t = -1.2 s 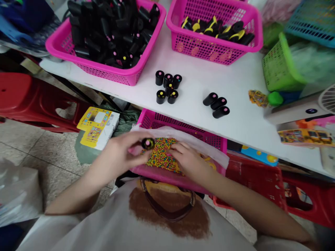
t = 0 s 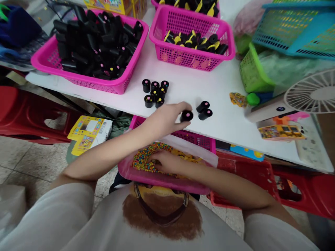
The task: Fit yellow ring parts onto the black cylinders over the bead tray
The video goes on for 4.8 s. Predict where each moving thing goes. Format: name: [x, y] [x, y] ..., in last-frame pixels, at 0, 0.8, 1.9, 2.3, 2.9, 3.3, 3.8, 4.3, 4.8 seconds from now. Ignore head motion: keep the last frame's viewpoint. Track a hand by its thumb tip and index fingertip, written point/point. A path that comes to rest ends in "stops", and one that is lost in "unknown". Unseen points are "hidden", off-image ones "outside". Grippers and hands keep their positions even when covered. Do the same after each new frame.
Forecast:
black cylinder with pink dot: [186, 116] [152, 160] [141, 96] stops
black cylinder with pink dot: [203, 107] [203, 107] [203, 107] [197, 105] [152, 161] [151, 159] [143, 103] [146, 102] [146, 102]
black cylinder with pink dot: [206, 114] [206, 114] [206, 114] [206, 114] [206, 114] [206, 114] [206, 114] [206, 114] [158, 144]
left hand: [185, 122]/[189, 112] [153, 164]/[157, 157] [186, 117]/[200, 103] [196, 111]/[201, 104] [151, 168]/[154, 160] [151, 164]/[153, 156] [147, 109]/[142, 98] [204, 124]/[205, 105] [161, 150]/[166, 138]
right hand: [154, 165]/[147, 164] [163, 159]/[152, 156] [147, 162]/[144, 164] [152, 164]/[143, 164] [160, 160]/[154, 159] [163, 159]/[155, 158] [160, 159]/[157, 160] [148, 163]/[143, 165] [160, 160]/[153, 156]

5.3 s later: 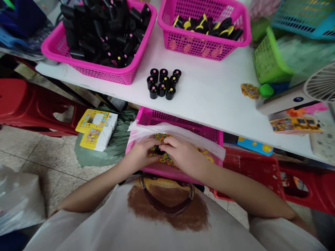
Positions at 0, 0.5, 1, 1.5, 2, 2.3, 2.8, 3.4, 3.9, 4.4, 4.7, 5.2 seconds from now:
black cylinder with pink dot: [159, 149] [146, 114] [149, 81] [149, 79] [149, 79] [149, 79] [149, 79] hidden hidden hidden hidden hidden
black cylinder with pink dot: hidden hidden hidden hidden [146, 139] [155, 148] [148, 144] [150, 91] stops
black cylinder with yellow dot: hidden hidden hidden hidden hidden hidden hidden hidden hidden [146, 139] [156, 151] [154, 147]
left hand: [161, 154]/[164, 146] [150, 122]/[148, 111] [152, 97]/[146, 75] [112, 59]/[114, 48] [147, 143]/[152, 132] [157, 153]/[160, 146] [151, 151]/[154, 141] [151, 98]/[144, 84] [121, 64]/[117, 58] [144, 142]/[149, 134] [155, 156]/[160, 149] [153, 153]/[158, 144]

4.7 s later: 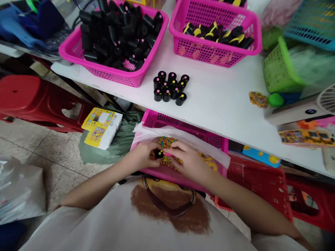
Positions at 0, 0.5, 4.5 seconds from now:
black cylinder with yellow dot: [159, 154] [157, 150] [149, 94]
pink basket of black cylinders: [116, 43] [116, 43] [238, 125]
left hand: [157, 159]/[163, 152] [156, 156]/[161, 147] [264, 192]/[200, 136]
right hand: [170, 156]/[160, 153] [175, 156]/[165, 155] [284, 184]/[295, 148]

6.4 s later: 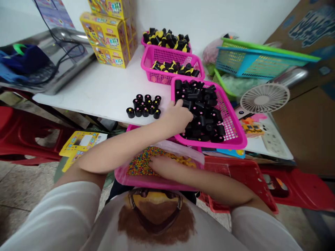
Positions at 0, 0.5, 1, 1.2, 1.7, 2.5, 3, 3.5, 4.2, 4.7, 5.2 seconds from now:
black cylinder with pink dot: hidden hidden [145, 156] [137, 167] [140, 166] [123, 119] [124, 113] hidden hidden hidden hidden
bunch of black cylinders: [146, 107] [146, 107] [146, 107] [146, 107] [146, 107] [146, 107] [146, 107] [142, 104] [134, 93] [130, 87] [130, 85]
left hand: [183, 128]/[189, 123] [192, 122]/[195, 125] [143, 163]/[152, 154] [138, 170]/[143, 163] [140, 170]/[144, 161] [128, 125]/[123, 117] [136, 126]/[119, 95] [136, 121]/[130, 88] [130, 110]/[135, 81] [127, 104]/[130, 74] [125, 102]/[129, 71]

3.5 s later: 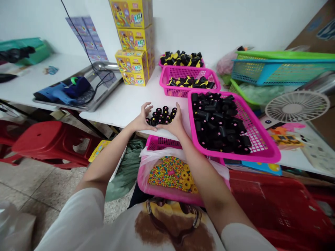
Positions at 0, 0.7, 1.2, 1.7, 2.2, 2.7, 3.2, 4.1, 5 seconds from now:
bunch of black cylinders: [162, 116] [154, 107] [151, 102] stops
black cylinder with pink dot: hidden hidden hidden hidden hidden hidden [171, 153] [160, 174] [156, 131]
left hand: [157, 132]/[151, 102] [151, 121]/[156, 96] [148, 117]/[151, 91] [147, 114]/[150, 88] [154, 103]/[147, 78] [201, 132]/[201, 125] [175, 157]/[177, 149] [162, 177]/[164, 170] [159, 136]/[157, 127]
right hand: [156, 125]/[179, 101] [151, 119]/[161, 95] [147, 113]/[157, 91] [145, 109]/[158, 89] [149, 125]/[148, 111] [174, 175]/[173, 176] [174, 172]/[173, 173] [170, 176]/[164, 173] [180, 172]/[174, 175]

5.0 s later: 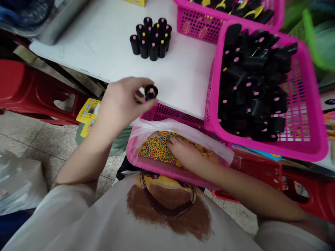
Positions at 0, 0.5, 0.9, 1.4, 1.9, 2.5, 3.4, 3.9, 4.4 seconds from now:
black cylinder with pink dot: [151, 93] [156, 82] [160, 73] stops
black cylinder with pink dot: hidden hidden hidden [154, 150] [158, 148] [155, 88] [160, 83] stops
left hand: [155, 101]/[155, 86] [211, 81]/[214, 60] [231, 97]/[240, 91] [151, 154]/[160, 147] [158, 154]/[164, 146] [157, 95]/[153, 68] [233, 114]/[233, 112] [160, 157]/[161, 143] [161, 153]/[162, 142]
right hand: [176, 148]/[168, 149] [154, 152]/[152, 152] [157, 151]/[150, 152] [169, 149]/[163, 143] [167, 149]/[159, 147] [166, 148]/[163, 149] [158, 151]/[149, 150] [167, 146]/[159, 143] [167, 145]/[154, 143]

